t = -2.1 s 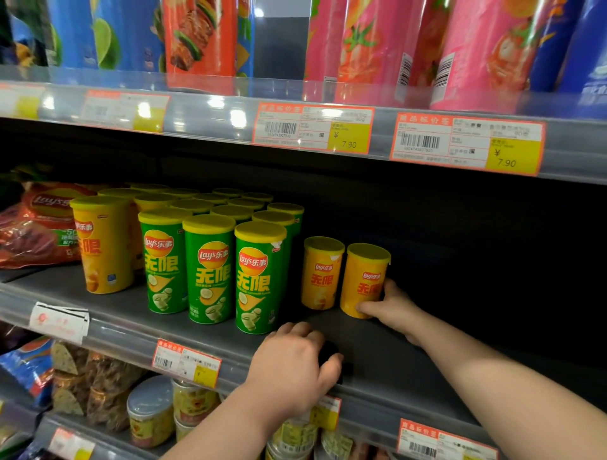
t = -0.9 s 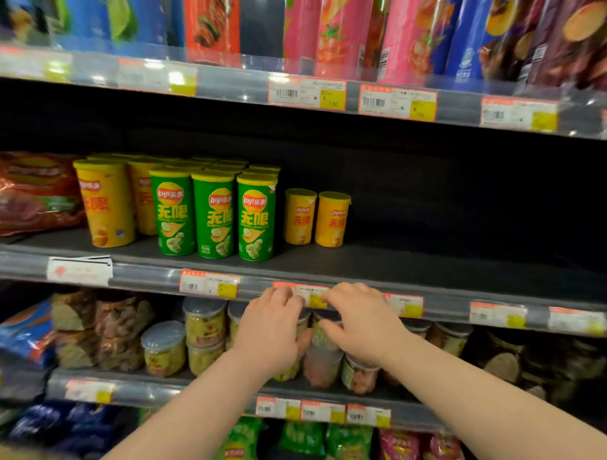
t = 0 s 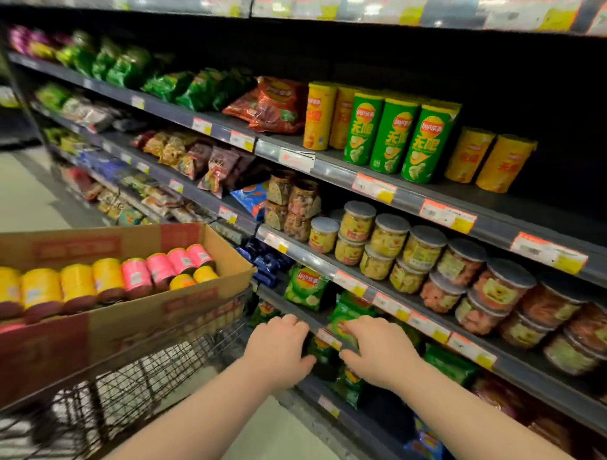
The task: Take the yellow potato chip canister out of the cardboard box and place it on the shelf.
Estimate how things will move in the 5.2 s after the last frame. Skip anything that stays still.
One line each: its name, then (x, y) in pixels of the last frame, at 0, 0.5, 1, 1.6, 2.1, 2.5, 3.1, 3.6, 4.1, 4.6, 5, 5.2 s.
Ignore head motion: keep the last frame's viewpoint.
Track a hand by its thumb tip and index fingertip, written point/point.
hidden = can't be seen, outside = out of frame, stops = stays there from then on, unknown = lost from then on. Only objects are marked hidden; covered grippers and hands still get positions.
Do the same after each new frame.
short yellow chip canister: (183, 283) (183, 283) (183, 283) (183, 283) (185, 284) (187, 289) (178, 271) (160, 250) (173, 230) (242, 237) (353, 259) (408, 271)
short yellow chip canister: (206, 275) (206, 275) (206, 275) (206, 275) (207, 283) (210, 291) (204, 277) (193, 254) (217, 242) (281, 250) (397, 279) (457, 294)
left hand: (317, 352)/(303, 331) (180, 308)/(175, 293) (137, 289)/(133, 280) (164, 284)/(157, 281) (186, 292)/(171, 290) (195, 287)/(176, 297) (188, 267)/(177, 276) (168, 251)/(156, 247) (182, 227)/(183, 229) (252, 238)/(248, 228) (367, 262)/(359, 250) (421, 276)/(408, 260)
right hand: (337, 345)/(339, 326) (199, 297)/(207, 284) (168, 277)/(175, 268) (199, 270)/(201, 269) (204, 283)/(209, 277) (200, 293)/(215, 283) (193, 275)/(207, 271) (182, 251)/(196, 247) (201, 239)/(223, 234) (269, 246)/(287, 241) (380, 270)/(398, 266) (439, 284)/(454, 278)

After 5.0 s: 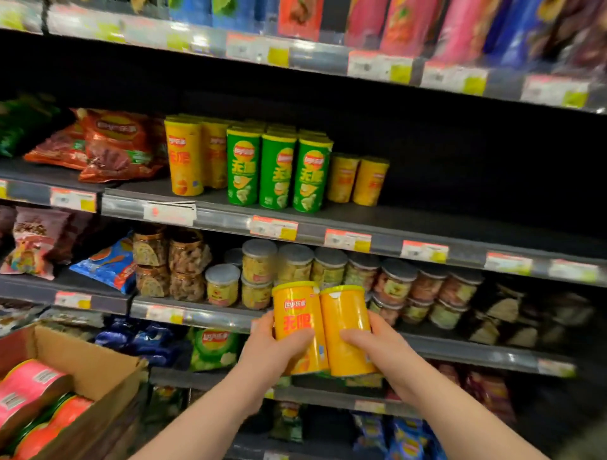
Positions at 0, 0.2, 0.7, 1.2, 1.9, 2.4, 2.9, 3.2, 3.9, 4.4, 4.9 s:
short yellow chip canister: (300, 327) (358, 320) (393, 277) (369, 195) (359, 189) (357, 187) (358, 187) (358, 187) (343, 180) stops
short yellow chip canister: (347, 330) (402, 325) (426, 288) (418, 218) (400, 196) (390, 194) (389, 190) (388, 192) (388, 192) (388, 192) (384, 187)
left hand: (317, 326)/(299, 310) (370, 321)/(352, 307) (404, 277)/(385, 260) (379, 199)/(367, 179) (367, 200)/(357, 174) (360, 200)/(348, 183) (356, 214)/(340, 224) (351, 215)/(339, 224) stops
right hand: (331, 329)/(340, 312) (389, 324)/(390, 306) (420, 288)/(419, 273) (410, 215)/(420, 204) (392, 197)/(407, 184) (382, 204)/(394, 183) (388, 182)/(404, 162) (365, 182)/(358, 144) (345, 180)/(336, 149) (361, 170)/(355, 152) (379, 181)/(370, 156)

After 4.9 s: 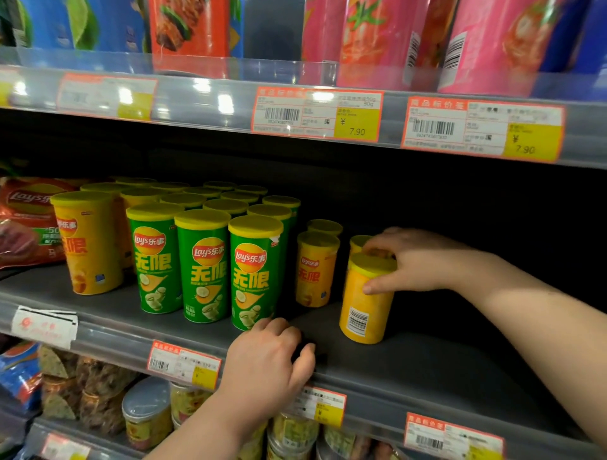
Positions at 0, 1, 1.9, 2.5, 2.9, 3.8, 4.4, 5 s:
short yellow chip canister: (358, 248) (358, 248) (358, 248) (358, 248) (374, 241) (356, 231) (362, 231) (362, 231)
short yellow chip canister: (367, 298) (384, 298) (360, 278) (357, 273) stops
left hand: (309, 344)/(292, 356) (309, 343)/(292, 356) (309, 344)/(292, 356) (309, 345)/(291, 356) (310, 346)/(292, 355) (310, 345)/(292, 356) (303, 396)/(294, 375) outside
right hand: (359, 286)/(351, 239) (379, 292)/(368, 242) (361, 284)/(358, 230) (357, 274)/(351, 231) (386, 223)/(382, 221) (360, 241)/(364, 229) (333, 380)/(339, 338) outside

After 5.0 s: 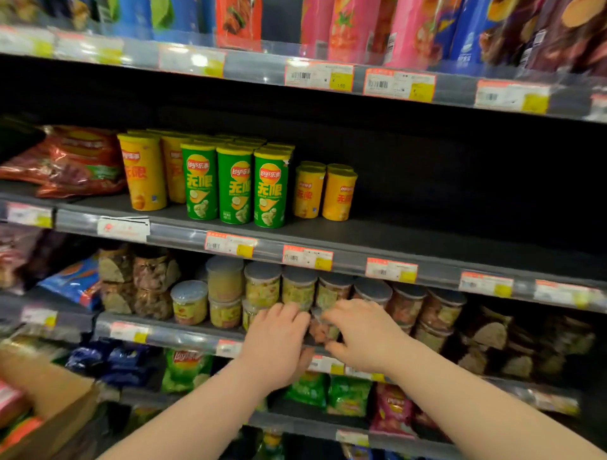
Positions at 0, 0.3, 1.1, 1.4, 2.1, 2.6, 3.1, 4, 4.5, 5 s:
left hand: (310, 352)/(296, 338) (283, 455)/(270, 413) outside outside outside outside outside outside outside outside
right hand: (324, 340)/(323, 316) (300, 441)/(295, 402) outside outside outside outside outside outside outside outside

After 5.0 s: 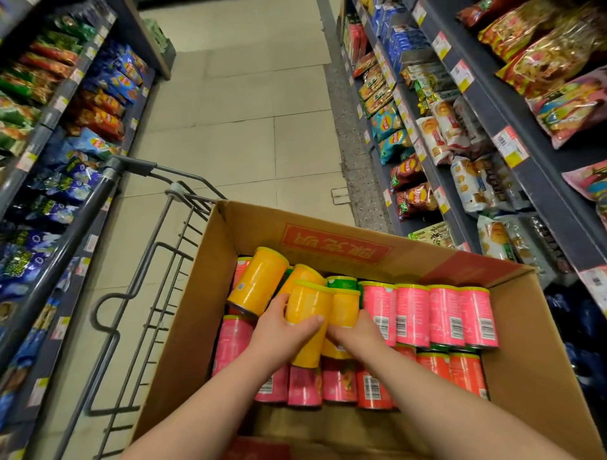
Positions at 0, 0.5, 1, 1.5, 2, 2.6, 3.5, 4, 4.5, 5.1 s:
short yellow chip canister: (307, 322) (324, 342) (339, 433) outside hidden hidden hidden hidden hidden hidden
short yellow chip canister: (342, 321) (390, 345) outside outside hidden hidden hidden hidden hidden hidden
left hand: (320, 314)/(289, 288) (341, 339)/(314, 308) (362, 442)/(338, 369) outside unknown
right hand: (318, 324)/(337, 321) (367, 350)/(399, 337) outside outside unknown

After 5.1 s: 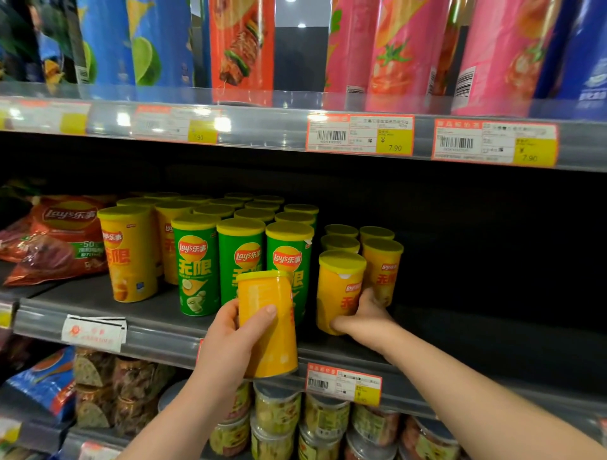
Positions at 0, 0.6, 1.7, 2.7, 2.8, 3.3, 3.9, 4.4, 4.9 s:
short yellow chip canister: (267, 323) (265, 329) (373, 308) (378, 284) stops
short yellow chip canister: (339, 292) (338, 282) stops
left hand: (278, 306)/(265, 295) (275, 310)/(262, 298) (367, 315)/(339, 276) (354, 368)/(337, 337) (352, 365)/(336, 336) (352, 370)/(339, 343) (308, 448)/(308, 388) outside outside
right hand: (327, 318)/(355, 286) (327, 305)/(349, 284) (361, 329)/(377, 285) (358, 302)/(386, 269) (359, 302)/(387, 270) (369, 312)/(403, 283) (329, 398)/(335, 364) outside outside

